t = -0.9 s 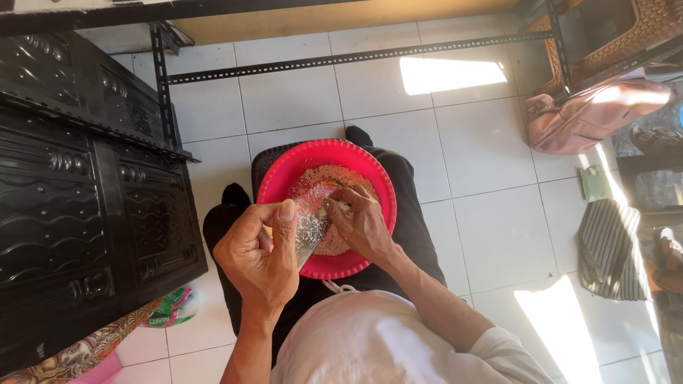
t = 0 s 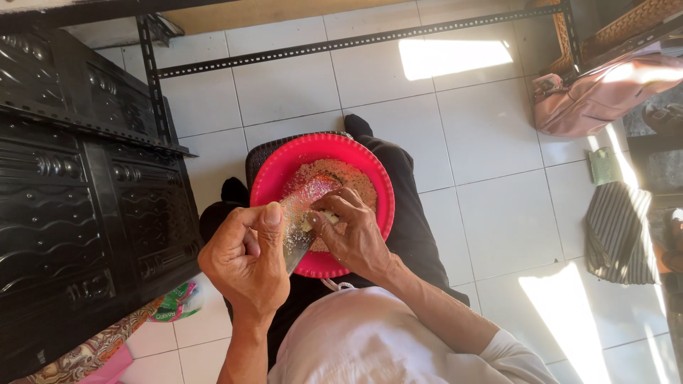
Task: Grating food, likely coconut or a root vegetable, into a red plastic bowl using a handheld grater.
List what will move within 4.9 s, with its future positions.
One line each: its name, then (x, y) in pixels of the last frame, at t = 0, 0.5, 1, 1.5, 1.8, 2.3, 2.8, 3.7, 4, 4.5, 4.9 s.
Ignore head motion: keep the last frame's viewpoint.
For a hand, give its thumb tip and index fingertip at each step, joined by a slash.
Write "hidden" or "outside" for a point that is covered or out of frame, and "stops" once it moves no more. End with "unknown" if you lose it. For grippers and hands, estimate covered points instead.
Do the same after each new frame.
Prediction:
flat metal grater: (297, 222) (301, 227) (303, 224) (297, 230) (272, 245) (273, 246) (276, 249) (302, 234) (306, 233) (303, 227) (303, 218)
small pale piece of food: (329, 217) (337, 209) (338, 195) (337, 193) (330, 202) (316, 238) (311, 232) (337, 191) (340, 191) (339, 206) (336, 207)
left hand: (278, 205)/(277, 216) (285, 208)/(283, 222) (289, 209)/(288, 219) (287, 217)/(285, 228) (252, 248)/(236, 235) (264, 263)/(257, 259) (274, 261)/(275, 271) (282, 233)/(283, 245) (288, 228)/(289, 247) (284, 205)/(279, 235) (288, 192)/(284, 222)
right hand: (312, 218)/(313, 209) (323, 204)/(325, 200) (322, 191)/(328, 186) (324, 192)/(327, 187) (316, 199)/(320, 194) (301, 243)/(301, 229) (295, 235)/(297, 225) (324, 195)/(326, 191) (325, 191)/(329, 186) (328, 202)/(326, 196) (322, 206)/(320, 199)

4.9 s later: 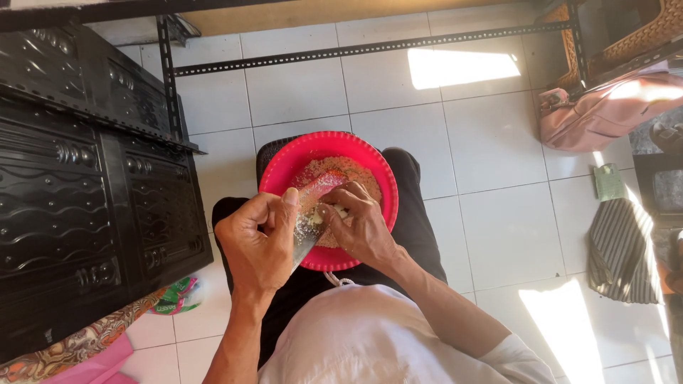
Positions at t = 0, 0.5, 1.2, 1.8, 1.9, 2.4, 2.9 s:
flat metal grater: (305, 220) (313, 224) (318, 233) (325, 226) (328, 221) (329, 226) (330, 227)
small pale piece of food: (338, 211) (342, 206) (338, 208) (345, 205) (348, 196) (349, 209) (349, 217)
left hand: (292, 193)/(287, 222) (297, 195)/(286, 228) (317, 200)/(298, 229) (316, 202)/(303, 228) (317, 202)/(302, 228) (312, 208)/(325, 213) (337, 195)/(319, 219)
right hand: (325, 209)/(323, 202) (332, 201)/(328, 206) (323, 200)/(322, 197) (332, 196)/(331, 194) (339, 196)/(340, 191) (335, 200)/(333, 197) (332, 213)/(330, 204)

